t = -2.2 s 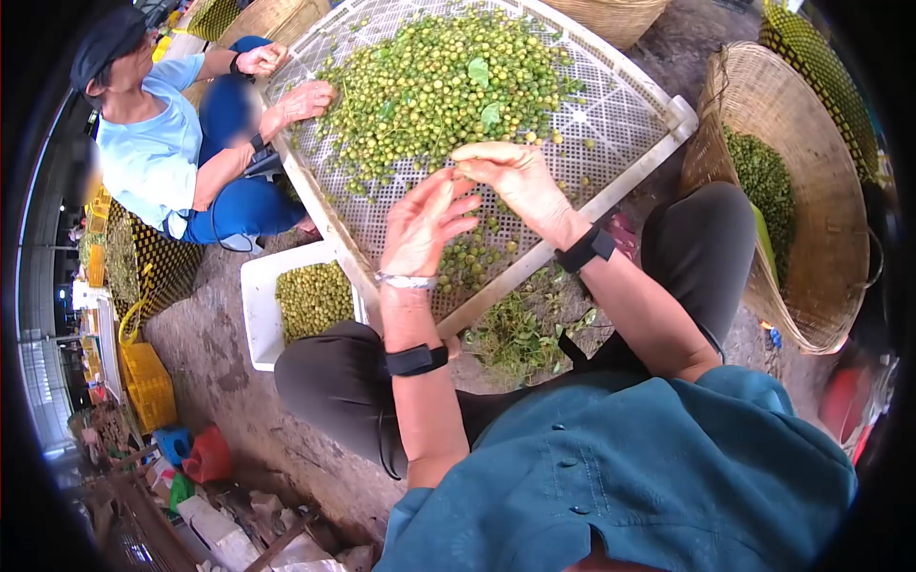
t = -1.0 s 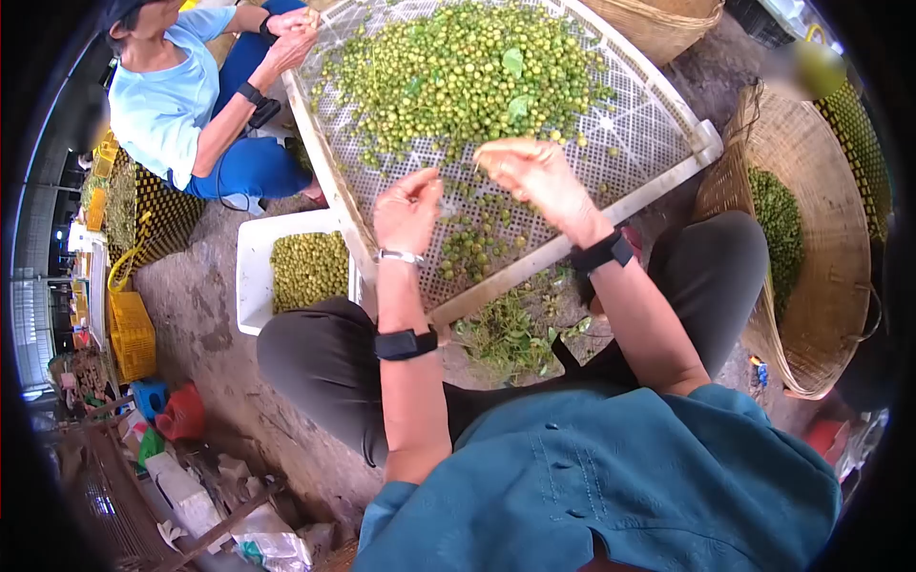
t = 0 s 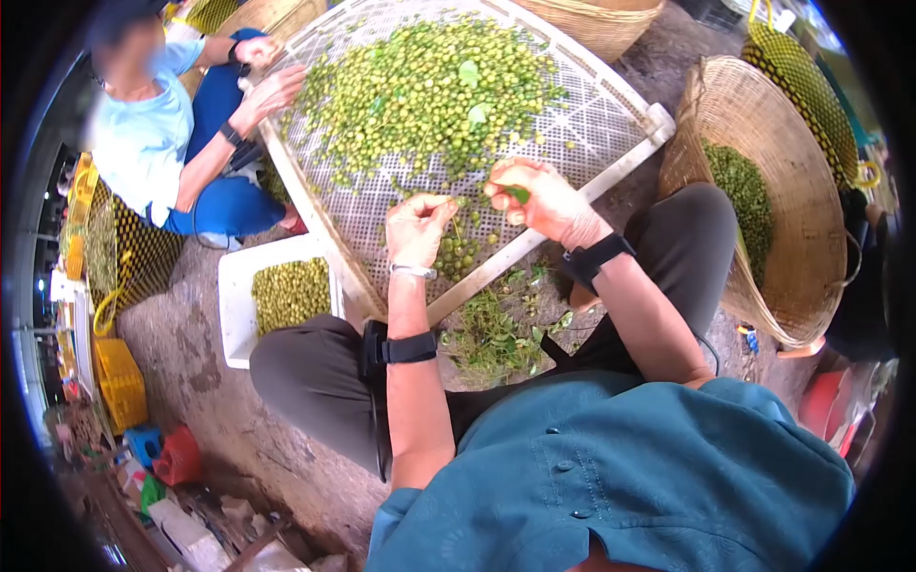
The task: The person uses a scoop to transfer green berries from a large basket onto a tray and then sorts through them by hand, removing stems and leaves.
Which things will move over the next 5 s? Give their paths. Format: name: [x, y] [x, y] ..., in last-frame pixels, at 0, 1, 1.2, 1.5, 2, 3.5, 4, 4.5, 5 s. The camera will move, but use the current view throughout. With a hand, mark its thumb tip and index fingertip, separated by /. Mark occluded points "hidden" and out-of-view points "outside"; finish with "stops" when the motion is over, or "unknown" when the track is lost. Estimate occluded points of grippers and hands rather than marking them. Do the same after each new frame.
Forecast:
left hand: [454, 204]/[450, 202] [485, 281]/[486, 280] [485, 303]/[488, 298] [434, 265]/[419, 256] [433, 262]/[424, 261] [432, 261]/[433, 258] [428, 261]/[429, 261] [494, 310]/[502, 299] [461, 238]/[461, 228]
right hand: [496, 176]/[494, 179] [498, 195]/[505, 192] [513, 206]/[522, 211] [509, 251]/[502, 245] [492, 235]/[494, 224] [461, 217]/[459, 219] [511, 293]/[518, 284] [466, 231]/[472, 224] [473, 221]/[480, 223]

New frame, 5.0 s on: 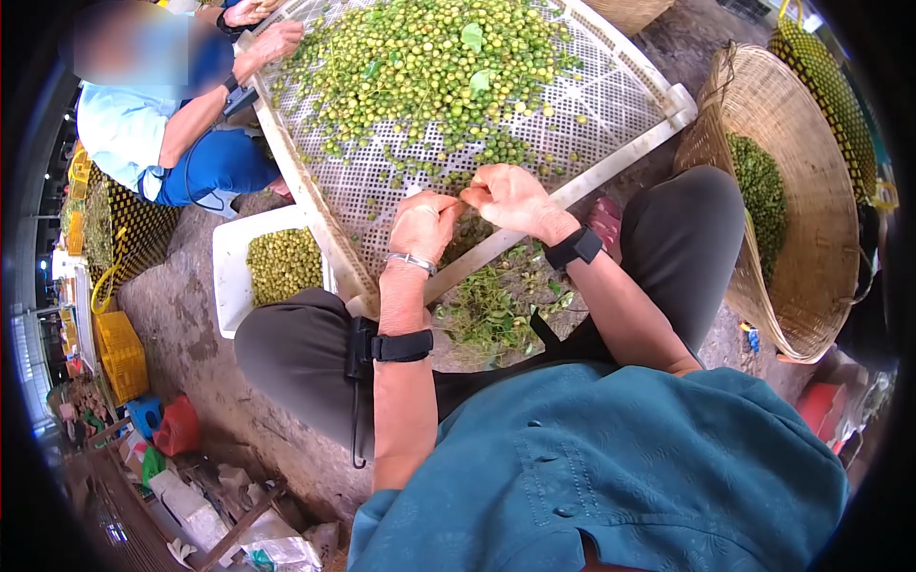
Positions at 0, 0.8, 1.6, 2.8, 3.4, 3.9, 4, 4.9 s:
left hand: [456, 215]/[457, 204] [423, 192]/[414, 186] [426, 214]/[427, 211] [393, 191]/[384, 170] [450, 212]/[449, 205] [446, 216]/[438, 203] [453, 205]/[447, 191] [450, 195]/[449, 190]
right hand: [470, 198]/[478, 199] [507, 164]/[505, 160] [538, 101]/[532, 105] [495, 196]/[496, 192] [484, 189]/[484, 185] [542, 126]/[546, 132] [538, 124]/[544, 133] [515, 138]/[518, 142]

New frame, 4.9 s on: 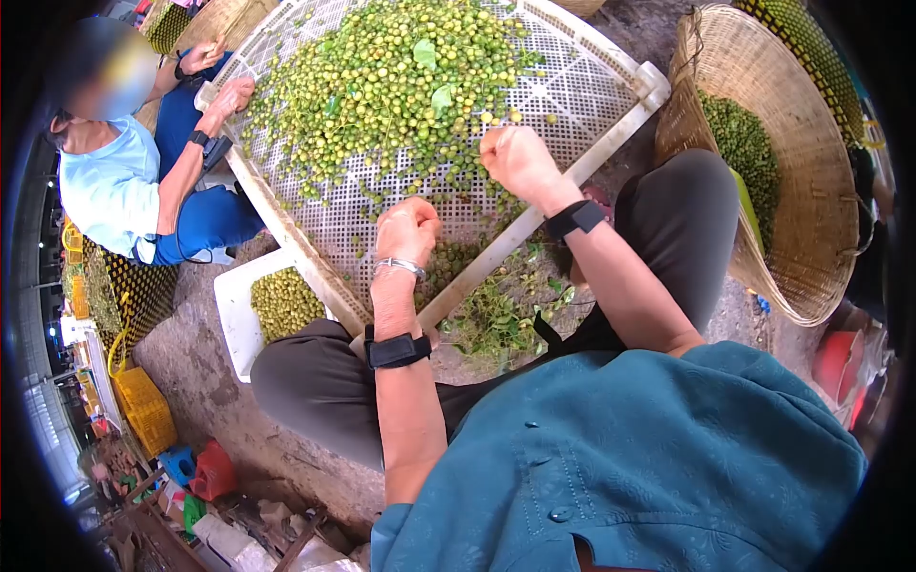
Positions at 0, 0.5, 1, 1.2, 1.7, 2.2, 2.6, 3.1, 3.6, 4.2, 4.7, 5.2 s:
small bunch of green berries: hidden hidden hidden [415, 207] [434, 208] [446, 217] [409, 213] [429, 220] [426, 219] [423, 211] hidden hidden
left hand: [431, 221]/[429, 215] [468, 202]/[458, 192] [439, 197]/[437, 193] [401, 185]/[411, 189] [422, 188]/[432, 185] [443, 204]/[434, 183] [399, 196]/[394, 187] [420, 195]/[417, 185] [417, 194]/[409, 178] [411, 200]/[395, 193] [384, 196]/[368, 190] [492, 339]/[487, 333]
right hand: [485, 152]/[489, 155] [493, 166]/[496, 162] [490, 163]/[495, 162] [466, 158]/[467, 165] [437, 175]/[437, 177] [457, 195]/[458, 197] [461, 250]/[487, 251] [437, 204]/[436, 192] [439, 182]/[431, 184] [437, 204]/[430, 199] [440, 205]/[442, 201] [464, 235]/[464, 237]

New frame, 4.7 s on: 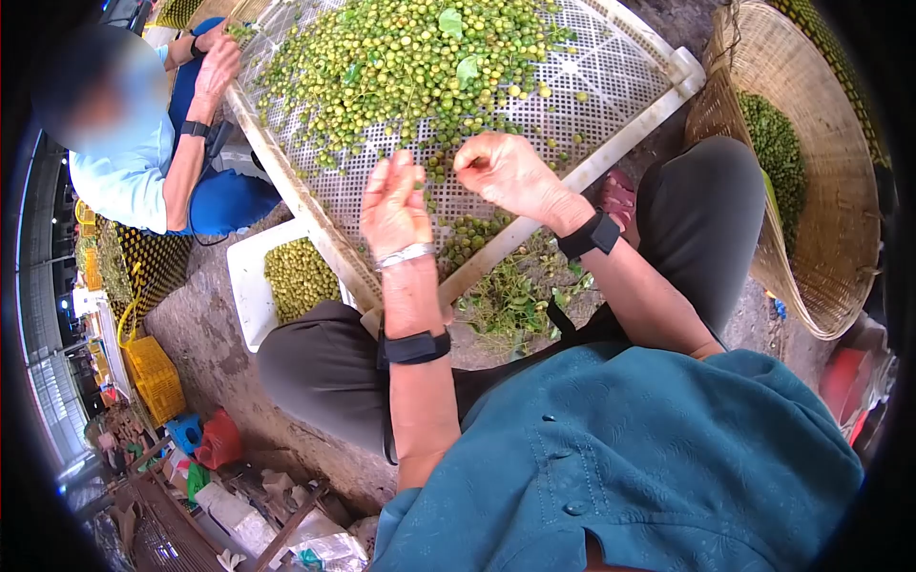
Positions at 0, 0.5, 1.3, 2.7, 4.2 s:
left hand: [403, 167]/[387, 159] [510, 321]/[504, 315] [411, 248]/[400, 233] [297, 205]/[292, 189] [364, 199]/[361, 186]
right hand: [462, 178]/[465, 174] [486, 211]/[486, 213] [474, 227]/[494, 228] [529, 371]/[511, 389] [495, 285]/[487, 273]

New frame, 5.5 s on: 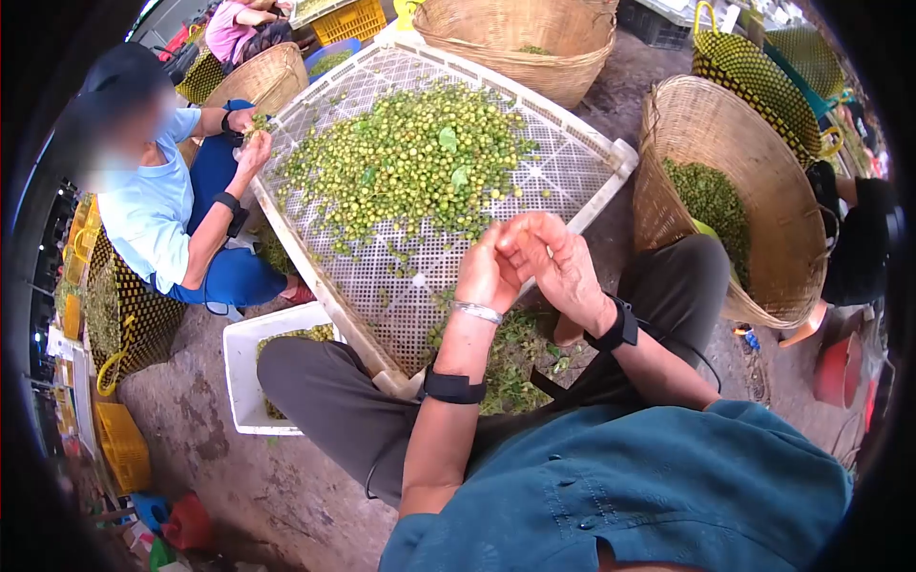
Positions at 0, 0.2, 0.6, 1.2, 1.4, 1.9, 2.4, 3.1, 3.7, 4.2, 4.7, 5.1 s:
left hand: [500, 224]/[521, 221] [508, 216]/[522, 212] [500, 249]/[506, 243] [454, 216]/[455, 215] [450, 223]/[447, 225] [464, 242]/[465, 233] [467, 245]/[464, 245] [433, 267]/[431, 268] [457, 302]/[447, 294] [446, 311]/[440, 312] [488, 341]/[493, 332] [467, 259]/[469, 246]
right hand: [520, 246]/[515, 235] [530, 210]/[520, 203] [569, 225]/[566, 226] [510, 237]/[505, 222] [499, 250]/[495, 239] [518, 239]/[517, 238] [506, 270]/[511, 263] [481, 261]/[484, 264] [478, 279]/[480, 279] [492, 259]/[489, 259] [492, 257]/[482, 245] [483, 258]/[485, 256]

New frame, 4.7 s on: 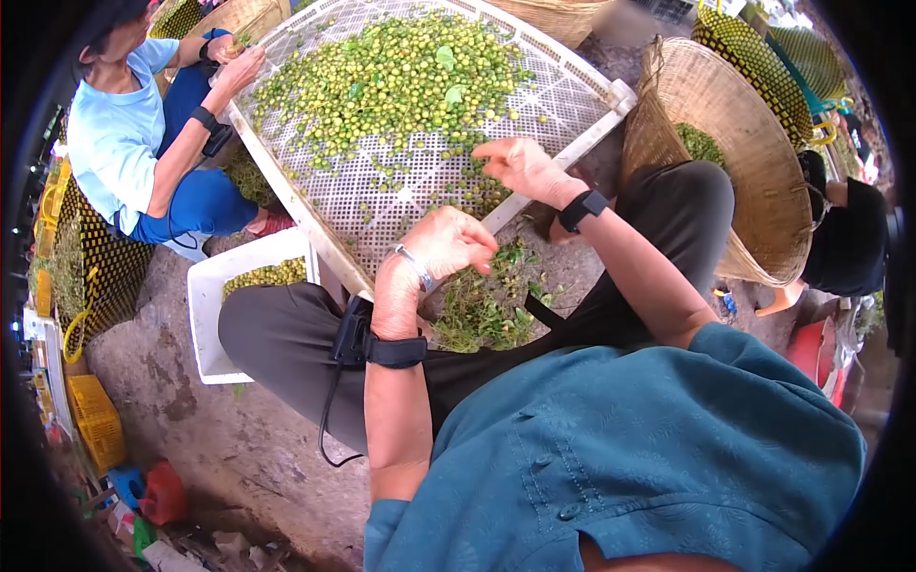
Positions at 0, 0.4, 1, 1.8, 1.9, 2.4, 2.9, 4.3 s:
left hand: [487, 253]/[491, 246] [460, 174]/[462, 161] [455, 165]/[455, 161] [386, 198]/[385, 185] [366, 204]/[362, 191] [423, 193]/[418, 183] [432, 175]/[428, 152] [439, 238]/[431, 230]
right hand: [488, 171]/[478, 158] [477, 174]/[479, 173] [471, 167]/[475, 166] [501, 218]/[492, 217] [499, 195]/[489, 195] [430, 175]/[436, 196] [430, 164]/[445, 185] [444, 189]/[449, 193]

